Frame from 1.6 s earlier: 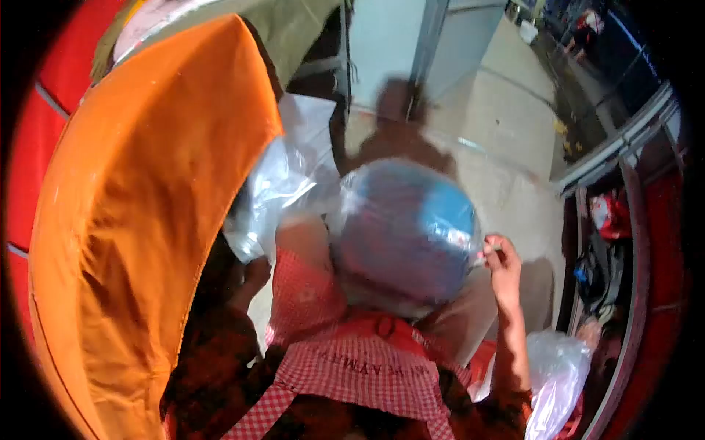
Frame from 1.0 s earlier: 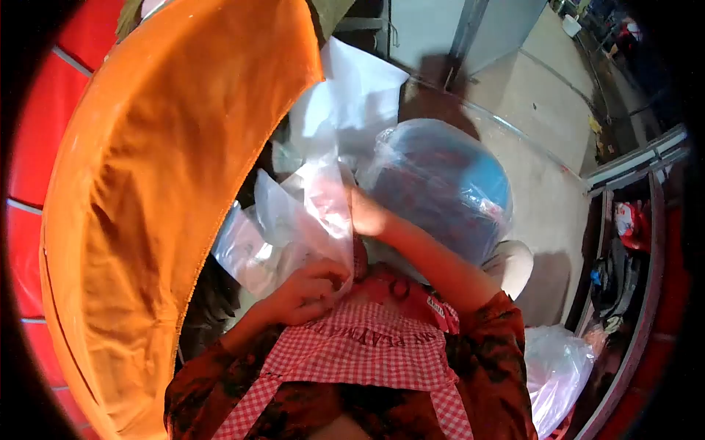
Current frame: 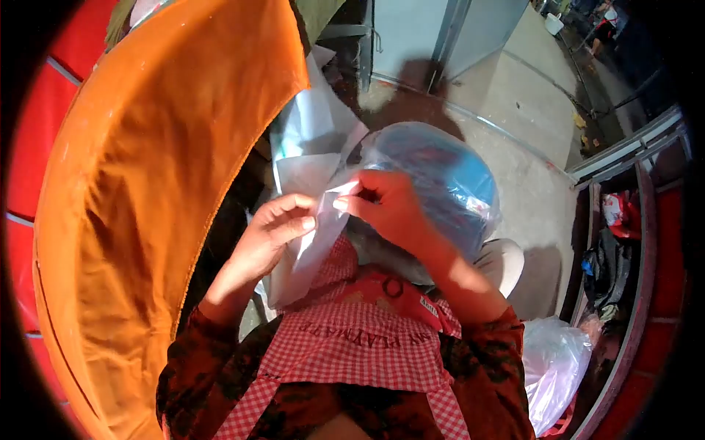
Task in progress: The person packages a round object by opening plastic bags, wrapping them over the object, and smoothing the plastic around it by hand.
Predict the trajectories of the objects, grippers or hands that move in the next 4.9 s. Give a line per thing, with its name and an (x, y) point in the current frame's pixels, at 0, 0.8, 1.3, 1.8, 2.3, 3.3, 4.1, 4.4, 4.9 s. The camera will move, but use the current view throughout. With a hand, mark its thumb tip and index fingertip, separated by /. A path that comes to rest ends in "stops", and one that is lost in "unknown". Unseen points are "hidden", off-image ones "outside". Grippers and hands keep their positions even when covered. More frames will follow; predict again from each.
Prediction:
clear plastic bag: (314, 231) (339, 171) (318, 171) (375, 111) (402, 134) (462, 105) (436, 196) (428, 221) (415, 249)
left hand: (305, 218)/(314, 207) (312, 179)/(298, 193) (272, 166)/(273, 170) (194, 159)/(204, 163) (358, 79)/(358, 60) (262, 33)/(267, 37) (214, 187)/(202, 180) (255, 243)/(261, 233) (262, 256)/(280, 215)
right hand: (341, 200)/(347, 201) (308, 180)/(319, 173) (350, 134)/(377, 143) (557, 55)/(563, 74) outside/(558, 6) (594, 108)/(589, 90) (559, 256)/(566, 251) (528, 291)/(533, 270) (517, 299)/(523, 271)

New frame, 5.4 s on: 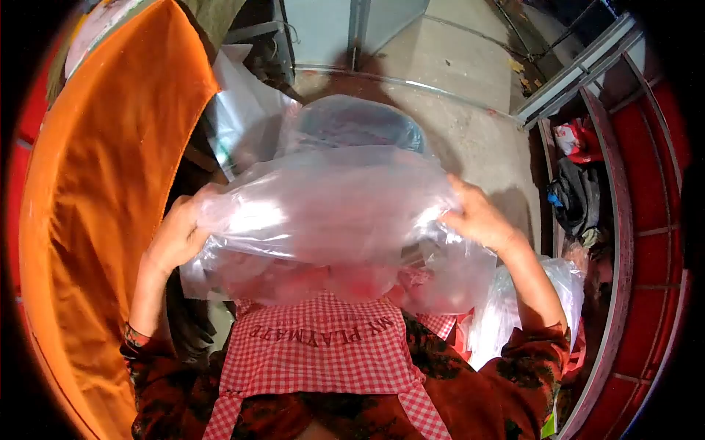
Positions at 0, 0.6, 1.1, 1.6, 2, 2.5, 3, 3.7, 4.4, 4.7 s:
clear plastic bag: (336, 225) (346, 198) (356, 171) (348, 157) (350, 154) (351, 159) (351, 159) (353, 154) (346, 161) (346, 158)
left hand: (218, 224)/(225, 199) (256, 149)/(261, 146) (284, 113)/(285, 105) (362, 206)/(376, 178) (348, 243)/(350, 235) (356, 174)/(363, 149) (343, 204)/(364, 164) (368, 191)/(379, 157) (364, 198)/(374, 155) (364, 198)/(377, 153)
right hand: (438, 214)/(441, 176) (432, 186)/(425, 185) (434, 139)/(432, 135) (429, 135)/(427, 132) (444, 128)/(441, 126) (437, 132)/(435, 129) (439, 134)/(437, 133) (436, 197)/(434, 174) (429, 236)/(424, 226) (425, 174)/(431, 176)

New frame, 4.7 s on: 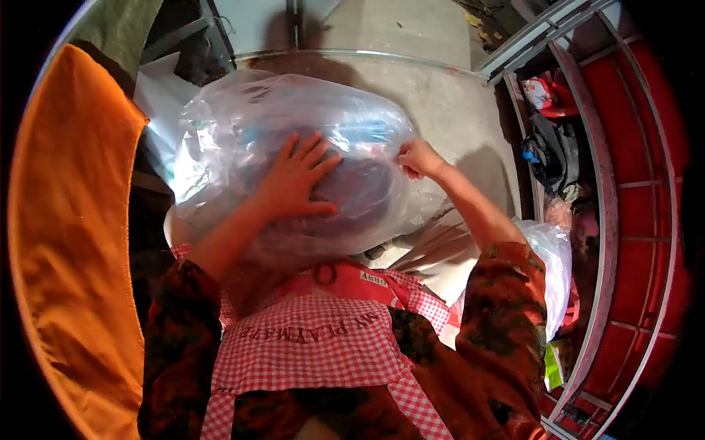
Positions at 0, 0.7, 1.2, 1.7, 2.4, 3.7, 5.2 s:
clear plastic bag: (303, 163) (297, 165) (284, 150) (287, 165) (283, 161) (284, 174) (282, 172)
round blue and red wrapped bundle: (322, 170) (322, 170) (320, 167) (320, 170) (308, 165) (309, 173) (308, 171)
left hand: (331, 209)/(337, 155) (333, 208)/(336, 157) (334, 206)/(337, 155) (333, 198)/(340, 150) (325, 216)/(317, 164) (234, 225)/(233, 224) (227, 200)/(223, 205)
right hand: (394, 162)/(401, 161) (417, 206)/(408, 204) (367, 135)/(360, 110) (338, 125)/(335, 129) (324, 107)/(330, 89) (316, 109)/(328, 94) (323, 117)/(328, 94)

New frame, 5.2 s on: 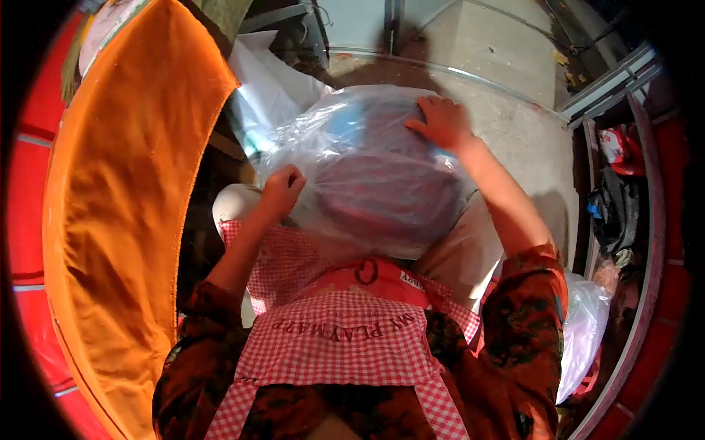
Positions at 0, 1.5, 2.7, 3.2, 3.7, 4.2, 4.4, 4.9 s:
clear plastic bag: (361, 165) (384, 163) (406, 156) (406, 168) (395, 175) (398, 172) (397, 168) (384, 174)
round blue and red wrapped bundle: (386, 170) hidden (405, 160) (405, 170) (406, 165) (398, 172) (395, 169) (388, 173)
left hand: (301, 178)/(296, 181) (289, 141)/(290, 142) (357, 126)/(357, 110) (379, 150)/(370, 116) (381, 153)/(372, 116) (378, 150)/(365, 117) (378, 151)/(364, 119) (349, 133)/(342, 113)

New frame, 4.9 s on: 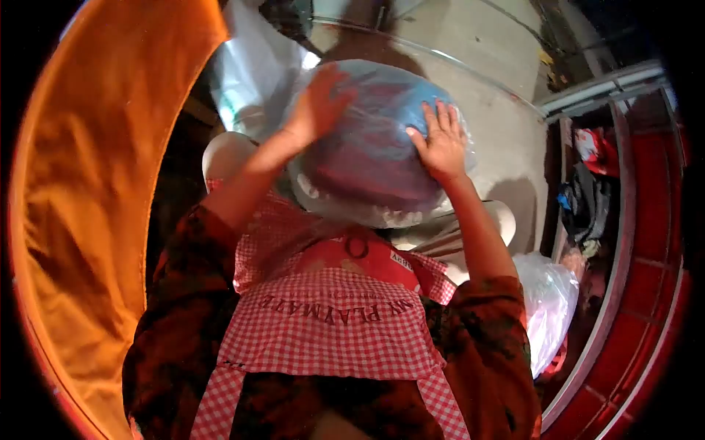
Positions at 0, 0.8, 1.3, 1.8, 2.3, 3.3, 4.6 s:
round blue and red wrapped bundle: (377, 141) (377, 137) (377, 134) (381, 135) (383, 134) (362, 131) (367, 135)
left hand: (344, 95)/(339, 75) (301, 176)/(297, 177) (334, 129)/(322, 96) (330, 131)/(313, 99) (332, 137)/(311, 103) (303, 110)/(300, 108) (243, 53)/(233, 55)

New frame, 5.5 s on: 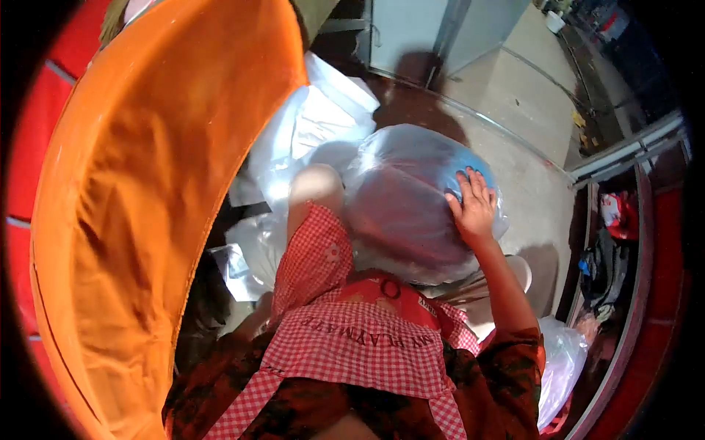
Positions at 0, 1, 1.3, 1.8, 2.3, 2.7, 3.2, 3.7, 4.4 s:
clear plastic bag with green print: (251, 253) (300, 248) (304, 248) (305, 245) (347, 196) (316, 227) (284, 232) (277, 219) (243, 200)
left hand: (275, 297)/(274, 302) (267, 334)/(263, 336) (246, 303)/(249, 304) (283, 182)/(277, 180) (316, 247)/(322, 210) (305, 206)/(317, 200) (227, 186)/(238, 182) (227, 215)/(212, 163) (140, 178)/(118, 143)
right hand: (448, 198)/(460, 178) (296, 282)/(281, 254) (284, 298)/(283, 296) (307, 294)/(309, 290) (339, 240)/(336, 208) (338, 230)/(338, 217) (332, 241)/(330, 232) (370, 216)/(373, 209) (409, 164)/(403, 165)

